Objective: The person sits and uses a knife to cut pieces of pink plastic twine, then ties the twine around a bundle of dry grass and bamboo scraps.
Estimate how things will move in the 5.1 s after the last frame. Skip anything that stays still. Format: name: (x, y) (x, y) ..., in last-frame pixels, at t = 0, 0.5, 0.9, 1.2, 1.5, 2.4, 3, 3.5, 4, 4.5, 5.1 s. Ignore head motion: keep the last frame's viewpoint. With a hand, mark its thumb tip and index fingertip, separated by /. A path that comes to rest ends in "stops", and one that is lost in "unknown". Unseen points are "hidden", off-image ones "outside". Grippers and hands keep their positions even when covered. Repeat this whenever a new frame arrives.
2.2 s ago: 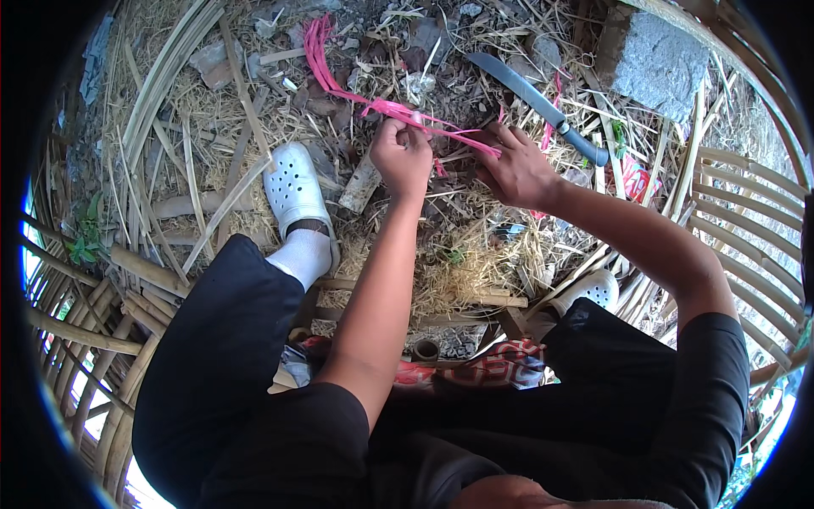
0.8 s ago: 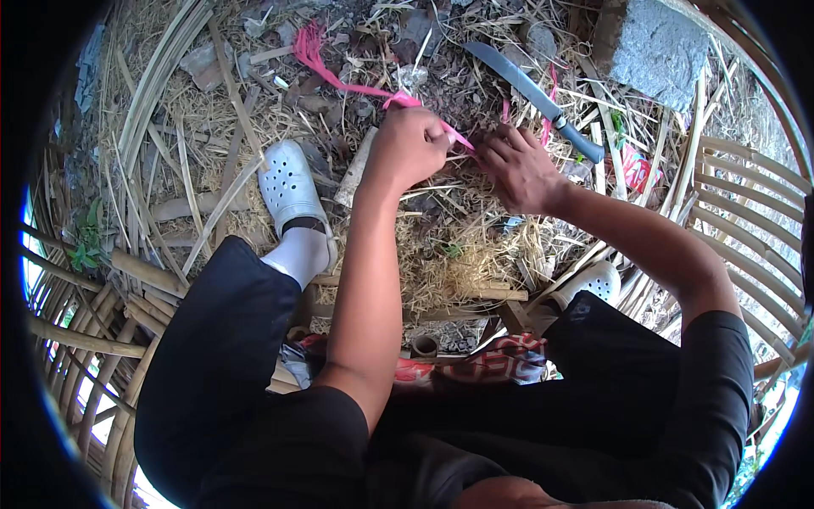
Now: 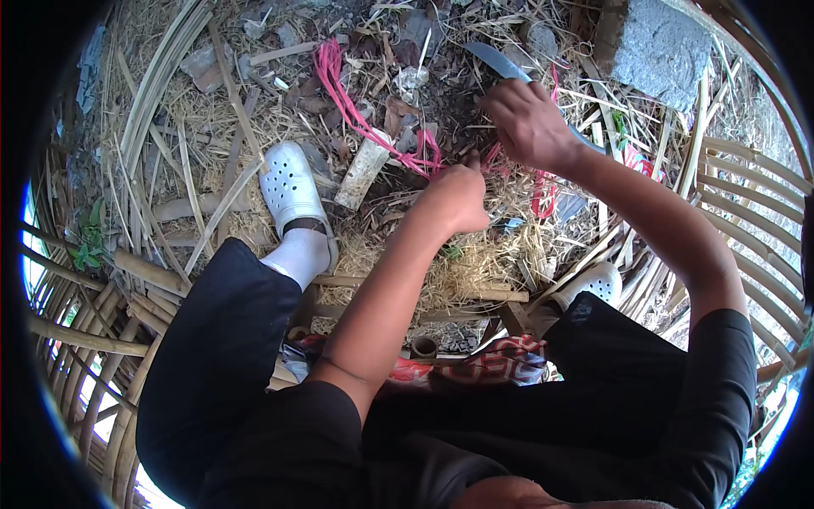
curved knife with dark handle: (533, 93) (547, 102) (535, 107) (533, 99) (549, 127) (594, 189) (604, 197) (614, 180) (563, 167) (539, 175) (558, 114)
bundle of pink plastic twine: (379, 141) (375, 156) (378, 157) (377, 159) (380, 163) (393, 182) (422, 218) (421, 226) (406, 230) (400, 229) (399, 229)
left hand: (475, 214)/(463, 181) (485, 221)/(480, 193) (485, 224)/(477, 201) (484, 225)/(475, 201) (491, 228)/(484, 200) (491, 239)/(488, 224) (536, 278)/(531, 273) (538, 275)/(535, 269) (524, 260)/(523, 254) (528, 256)/(521, 249) (518, 257)/(518, 250)
right hand: (504, 114)/(493, 94) (561, 117)/(564, 106) (560, 128)/(555, 110) (556, 121)/(550, 101) (576, 122)/(541, 116) (624, 201)/(602, 189) (624, 206)/(608, 199) (638, 195)/(624, 187) (581, 179)/(566, 162) (561, 191)/(538, 164) (581, 126)/(565, 111)

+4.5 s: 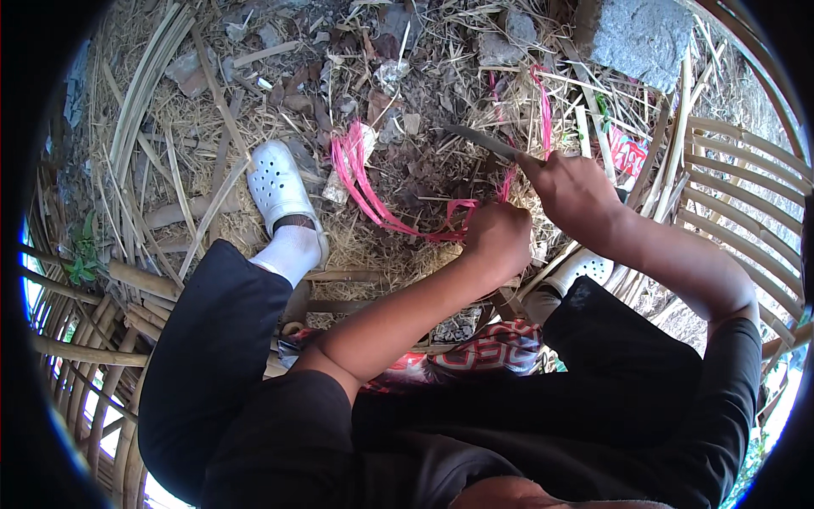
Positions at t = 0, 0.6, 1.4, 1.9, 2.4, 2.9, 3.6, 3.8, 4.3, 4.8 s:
curved knife with dark handle: (521, 158) (538, 97) (531, 91) stops
bundle of pink plastic twine: (387, 220) (385, 220) (383, 220) (384, 220) (387, 218) (382, 220) (381, 217) (378, 189) (385, 186) (385, 186)
left hand: (517, 241)/(509, 234) (506, 242)/(506, 235) (505, 237)/(506, 235) (503, 238)/(503, 232) (504, 233)/(503, 229) (501, 234)/(501, 228) (490, 214)/(483, 207) (504, 180)/(495, 174) (505, 137)/(510, 121) (539, 82)/(530, 45)
right hand: (545, 173)/(521, 148) (562, 108)/(546, 94) (460, 92)/(459, 87) (455, 89)/(457, 85) (443, 89)/(440, 83) (442, 108)/(443, 101) (472, 91)/(474, 87) (521, 97)/(520, 97) (548, 125)/(541, 122) (576, 66)/(559, 19)

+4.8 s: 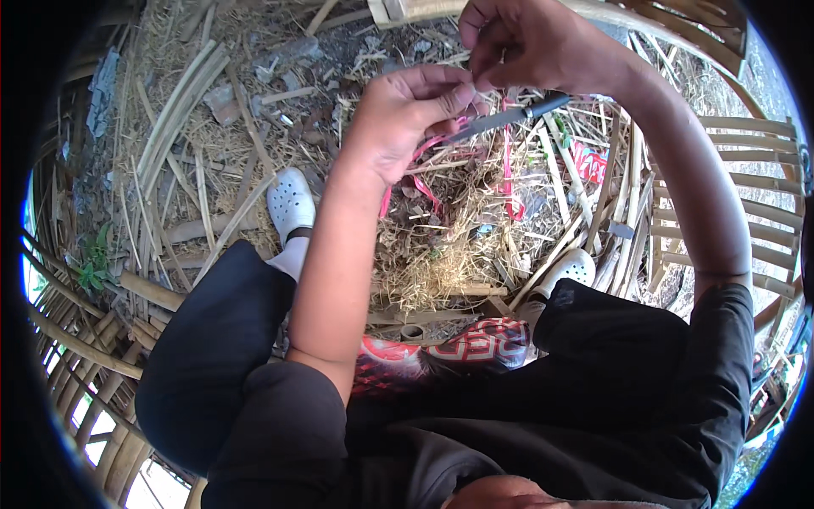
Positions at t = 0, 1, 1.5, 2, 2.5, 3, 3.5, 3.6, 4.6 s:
curved knife with dark handle: (511, 116) (511, 116) (511, 116) (511, 116) (508, 117) (515, 108) (446, 184) (452, 190) (469, 233)
bundle of pink plastic twine: (387, 196) (380, 204) (418, 222) (437, 182) (433, 214) (433, 214) (433, 214) (433, 214) (456, 224)
left hand: (473, 93)/(472, 73) (350, 209)/(366, 176) (350, 220)/(364, 195) (347, 223)/(360, 198) stops
right hand: (491, 77)/(478, 51) (395, 204)/(397, 191) (427, 188)/(420, 183) (423, 193)/(416, 184) (518, 124)/(516, 105) (530, 111)/(519, 97) (483, 182)/(441, 177) (478, 191)/(438, 184) (484, 241)/(465, 229)

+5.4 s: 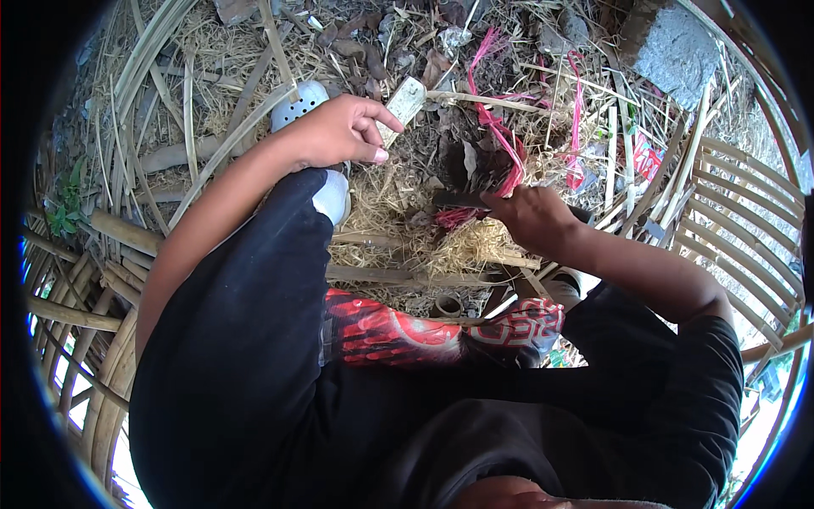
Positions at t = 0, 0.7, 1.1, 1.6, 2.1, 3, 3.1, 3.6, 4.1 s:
curved knife with dark handle: (506, 204) (570, 115) (511, 163) (500, 151) (556, 128) (532, 129) (534, 105) (520, 157) (537, 112)
bundle of pink plastic twine: (507, 183) (504, 182) (504, 182) (504, 182) (504, 182) (500, 150) (499, 151) (497, 145) (505, 105)
left hand: (384, 160)/(397, 132) (384, 161)/(396, 133) (383, 161)/(396, 133) (382, 160)/(396, 133) (387, 158)/(399, 131) (405, 148)/(419, 120) (404, 148)/(417, 120) stops
right hand: (510, 217)/(487, 191) (578, 119)/(551, 102) (538, 186)/(513, 158) (519, 180)/(496, 145) (562, 135)/(529, 117) (540, 130)/(495, 125) (542, 111)/(495, 106) (525, 159)/(490, 155) (539, 123)/(499, 111)

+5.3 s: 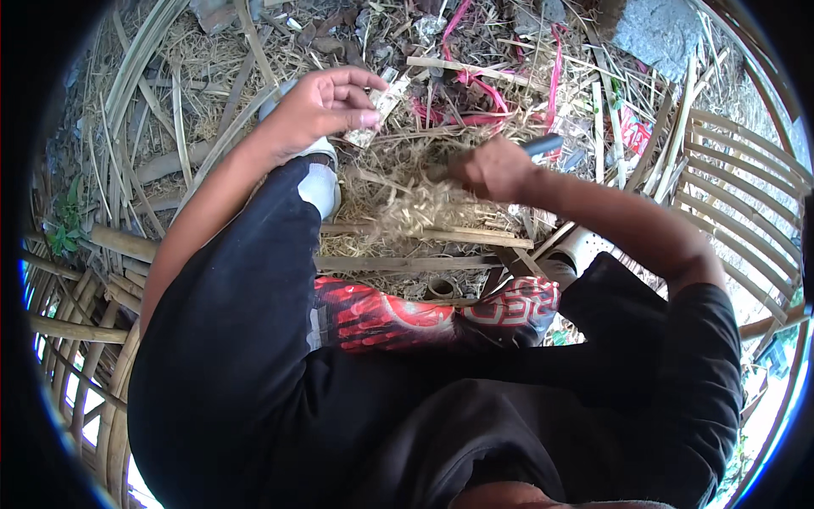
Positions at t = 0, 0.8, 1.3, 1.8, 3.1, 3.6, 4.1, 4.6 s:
curved knife with dark handle: (490, 159) (628, 46) hidden hidden (524, 33) (460, 42) (516, 76) (521, 84)
bundle of pink plastic twine: (482, 118) (482, 118) (482, 118) (482, 118) (482, 118) (443, 68) (494, 90) (494, 90)
left hand: (378, 117)/(389, 90) (344, 63)/(343, 45) (345, 67)/(343, 51) (333, 73)/(332, 58) (363, 84)/(362, 69) (366, 86)/(363, 72) (360, 88)/(358, 73) (353, 95)/(352, 79)
right hand: (467, 179)/(478, 169) outside unknown

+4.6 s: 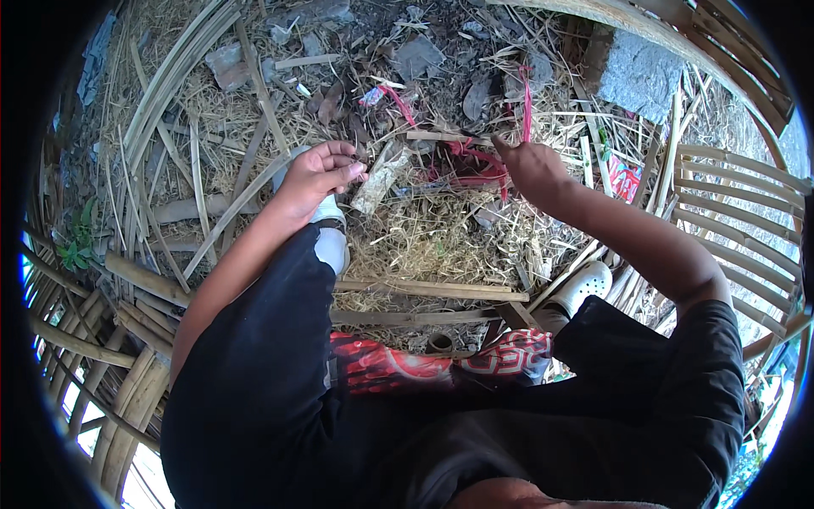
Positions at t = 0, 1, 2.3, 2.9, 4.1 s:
curved knife with dark handle: (506, 148) (499, 127) (590, 119) (582, 181) (550, 203)
bundle of pink plastic twine: (480, 164) (480, 164) (480, 164) (480, 164) (471, 211)
left hand: (353, 170)/(352, 153) (370, 156)/(367, 136) (372, 167)/(369, 152) (371, 168)/(369, 151) (375, 165)/(374, 147)
right hand: (515, 159)/(497, 129) (505, 129)/(499, 124) (601, 121)/(602, 115) (609, 199)/(587, 178) (579, 210)/(564, 207)

